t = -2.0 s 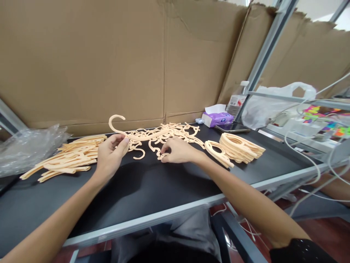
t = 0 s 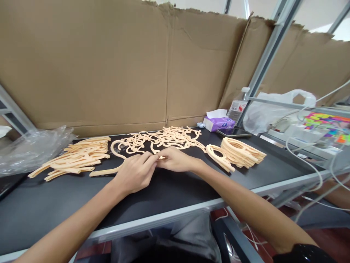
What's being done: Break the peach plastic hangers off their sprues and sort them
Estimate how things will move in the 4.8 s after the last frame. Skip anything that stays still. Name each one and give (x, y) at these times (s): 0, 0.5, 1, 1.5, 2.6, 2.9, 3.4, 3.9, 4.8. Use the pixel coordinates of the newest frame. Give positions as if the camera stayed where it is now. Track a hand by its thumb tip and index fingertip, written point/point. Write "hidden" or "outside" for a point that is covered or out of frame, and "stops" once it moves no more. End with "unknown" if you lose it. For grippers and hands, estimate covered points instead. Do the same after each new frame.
peach folding plastic hanger: (127, 163) (123, 169) (117, 170) (118, 169) (119, 169) (120, 169) (119, 169) (119, 168) (119, 142)
left hand: (154, 164)/(158, 159) (153, 164)/(154, 163) (149, 164)/(149, 167) (151, 165)/(148, 168) (151, 166)/(149, 170) (151, 166)/(149, 170) (150, 166)/(148, 169) (149, 166)/(147, 168) (145, 155)/(148, 149)
right hand: (155, 163)/(159, 167) (163, 152)/(161, 152) (164, 153)/(166, 159) (164, 160)/(165, 165) (164, 162)/(167, 166) (165, 162)/(168, 167) (165, 162)/(167, 166) (163, 161)/(165, 166) (164, 142)/(162, 145)

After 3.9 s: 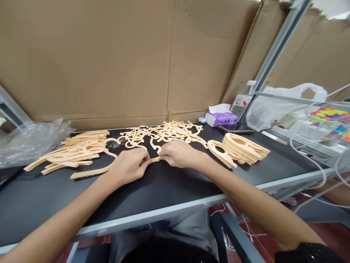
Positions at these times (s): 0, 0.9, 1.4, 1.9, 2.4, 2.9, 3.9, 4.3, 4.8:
peach folding plastic hanger: (118, 162) (117, 135) (120, 110) (88, 131) (90, 123) (134, 124) (132, 130) (119, 146) (112, 157)
left hand: (148, 161)/(146, 163) (144, 150)/(147, 144) (144, 145)/(145, 140) (134, 138)/(141, 141) (112, 130)/(116, 135) (128, 138)/(121, 129) (140, 148)/(140, 134) (150, 155)/(156, 146) (146, 152)/(146, 152)
right hand: (163, 156)/(164, 161) (164, 137)/(162, 140) (163, 134)/(163, 139) (153, 143)/(150, 140) (160, 148)/(155, 150) (164, 146)/(160, 150) (155, 142)/(151, 142) (156, 152)/(150, 155) (166, 145)/(156, 147)

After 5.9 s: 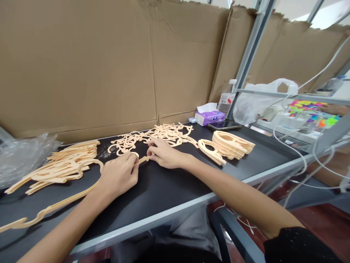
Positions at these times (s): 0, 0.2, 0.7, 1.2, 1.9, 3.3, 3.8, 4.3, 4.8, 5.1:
peach folding plastic hanger: (101, 179) (101, 178) (102, 178) (104, 175) (106, 172) (106, 170) (105, 170) (103, 172) (101, 144) (110, 120)
small peach plastic clip: (149, 153) (149, 152) (146, 154) (149, 158) (151, 161) hidden hidden hidden hidden hidden
left hand: (136, 164)/(135, 165) (136, 164)/(135, 165) (137, 165)/(136, 167) (138, 166)/(138, 168) (141, 166)/(140, 170) (139, 167)/(139, 171) (139, 167)/(137, 171) (139, 164)/(138, 168) (135, 161)/(137, 158) (130, 149)/(131, 151)
right hand: (149, 157)/(149, 157) (149, 157)/(149, 157) (148, 154)/(149, 155) (151, 158)/(153, 161) (154, 161)/(157, 165) (153, 162)/(155, 167) (151, 161)/(155, 164) (150, 159)/(153, 161) (151, 145)/(151, 148) (155, 138)/(155, 142)

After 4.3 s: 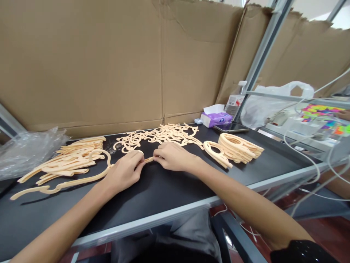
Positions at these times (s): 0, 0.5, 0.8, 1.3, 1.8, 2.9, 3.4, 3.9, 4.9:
peach folding plastic hanger: (109, 167) (108, 140) (118, 117) (112, 133) (102, 133) (139, 120) (140, 118) (134, 129) (134, 131)
left hand: (143, 162)/(142, 166) (140, 159)/(142, 156) (136, 147)/(137, 148) (128, 138)/(131, 137) (120, 135)/(123, 134) (125, 135)/(125, 137) (111, 132)/(101, 130) (112, 131)/(117, 133) (131, 138)/(134, 143)
right hand: (155, 158)/(157, 160) (156, 144)/(156, 147) (160, 136)/(160, 141) (158, 141)/(158, 144) (156, 141)/(154, 140) (160, 131)/(161, 138) (162, 129)/(164, 136) (160, 133)/(161, 139) (160, 132)/(162, 142)

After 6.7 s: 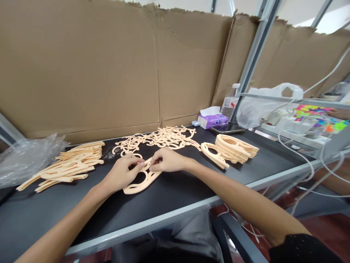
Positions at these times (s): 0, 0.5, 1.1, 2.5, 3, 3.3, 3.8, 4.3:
peach folding plastic hanger: (142, 178) (140, 179) (153, 180) (215, 151) (215, 151) stops
left hand: (145, 162)/(145, 167) (139, 158)/(141, 160) (141, 158)/(142, 161) (141, 160)/(143, 161) (141, 159)/(143, 160) (141, 159)/(143, 161) (139, 157)/(141, 159) (120, 154)/(124, 152)
right hand: (152, 169)/(151, 170) (150, 187)/(141, 164) (164, 192)/(158, 172) (220, 157)/(225, 155) (221, 156)/(226, 160) (219, 155)/(226, 162) (218, 155)/(223, 159) (139, 175)/(139, 168)

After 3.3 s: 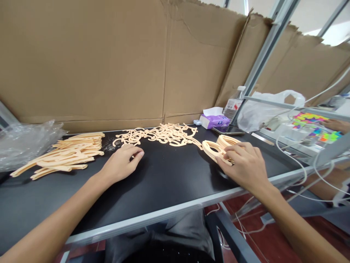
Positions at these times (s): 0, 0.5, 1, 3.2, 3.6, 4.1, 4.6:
left hand: (143, 153)/(144, 155) (141, 151)/(142, 153) (121, 147)/(125, 145) unknown
right hand: (221, 155)/(227, 161) (219, 154)/(224, 158) (140, 169)/(140, 162) (156, 140)/(154, 143) (155, 140)/(154, 144) (159, 134)/(157, 137) (146, 150)/(147, 152)

